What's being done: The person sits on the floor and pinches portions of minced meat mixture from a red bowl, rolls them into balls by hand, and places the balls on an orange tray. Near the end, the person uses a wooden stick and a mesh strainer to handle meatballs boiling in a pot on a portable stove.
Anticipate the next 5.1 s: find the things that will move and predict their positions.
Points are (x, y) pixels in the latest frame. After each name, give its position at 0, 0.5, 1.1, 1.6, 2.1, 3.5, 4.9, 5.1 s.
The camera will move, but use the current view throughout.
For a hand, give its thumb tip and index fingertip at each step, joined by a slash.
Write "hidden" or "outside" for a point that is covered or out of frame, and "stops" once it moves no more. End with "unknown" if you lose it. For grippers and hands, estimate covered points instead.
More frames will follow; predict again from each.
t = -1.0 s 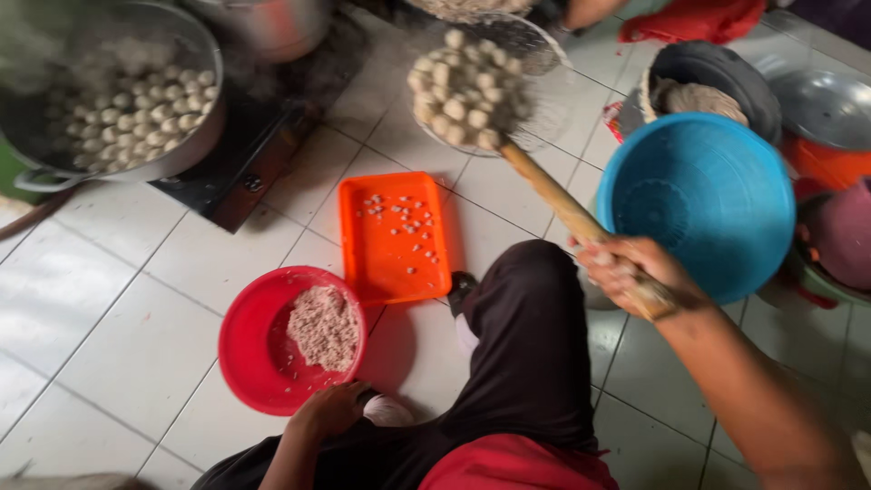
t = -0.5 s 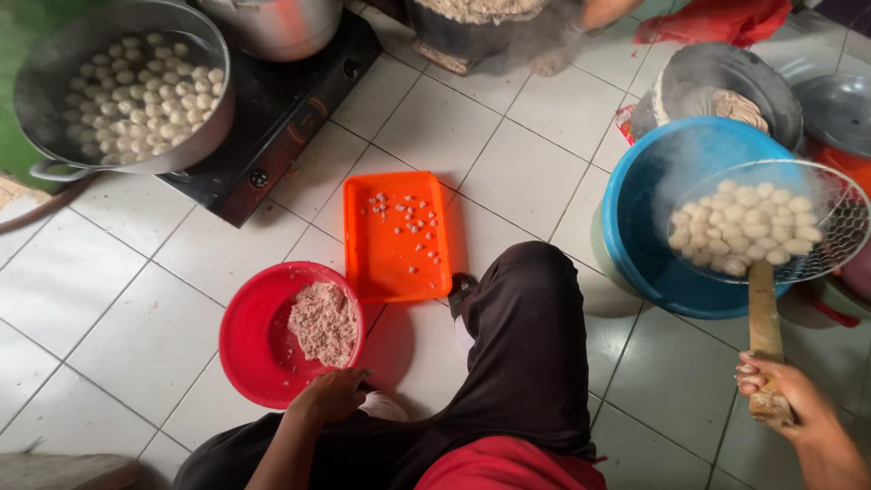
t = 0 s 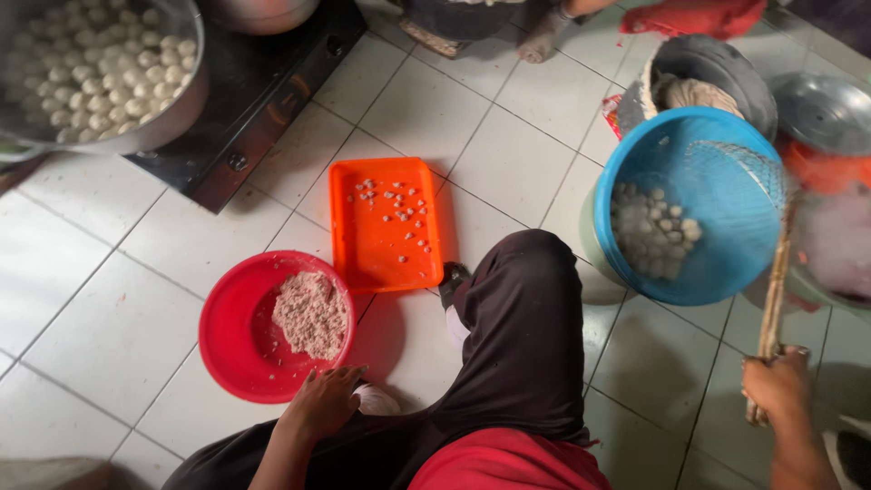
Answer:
mesh strainer with wooden handle: (785, 225) outside outside outside (115, 64) (146, 63) (674, 186) (712, 214)
left hand: (358, 399)/(361, 365) (368, 370)/(368, 346) (416, 328)/(414, 326) (422, 324)/(415, 327) (402, 319)/(400, 318) (380, 346)/(386, 326) (342, 383)/(354, 348) (344, 381)/(356, 349)
right hand: (743, 357)/(757, 359) (570, 168)/(555, 157) (218, 96)/(228, 76) (223, 89)/(235, 79) (163, 123)/(181, 123) (195, 139)/(206, 135) (692, 272)/(688, 278) (701, 303)/(705, 310)

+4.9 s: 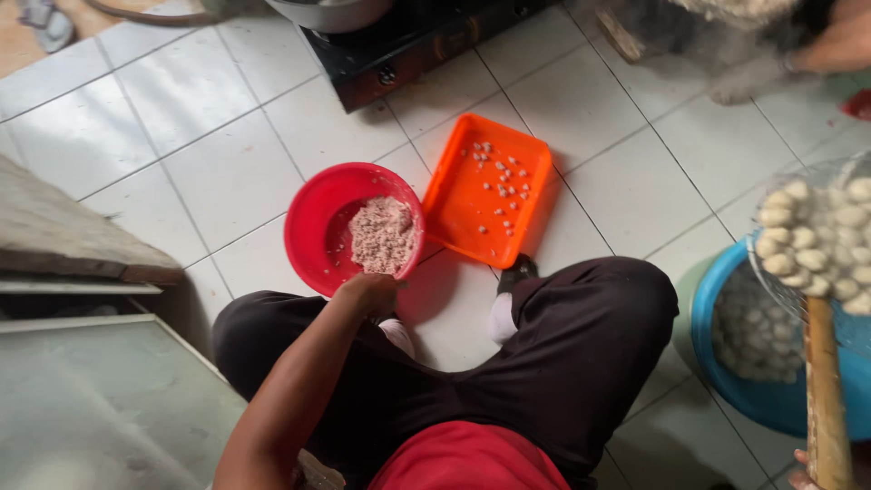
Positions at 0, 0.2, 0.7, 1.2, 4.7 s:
mesh strainer with wooden handle: (819, 297) (850, 349) (850, 483) (832, 207) outside
left hand: (382, 309)/(405, 286) (386, 307)/(407, 287) (396, 312)/(417, 289) (450, 295)/(473, 254) (499, 255)/(514, 237)
right hand: (787, 395)/(777, 401) (778, 432)/(777, 443) (775, 471)/outside (770, 291)/(816, 288) outside/(358, 5)

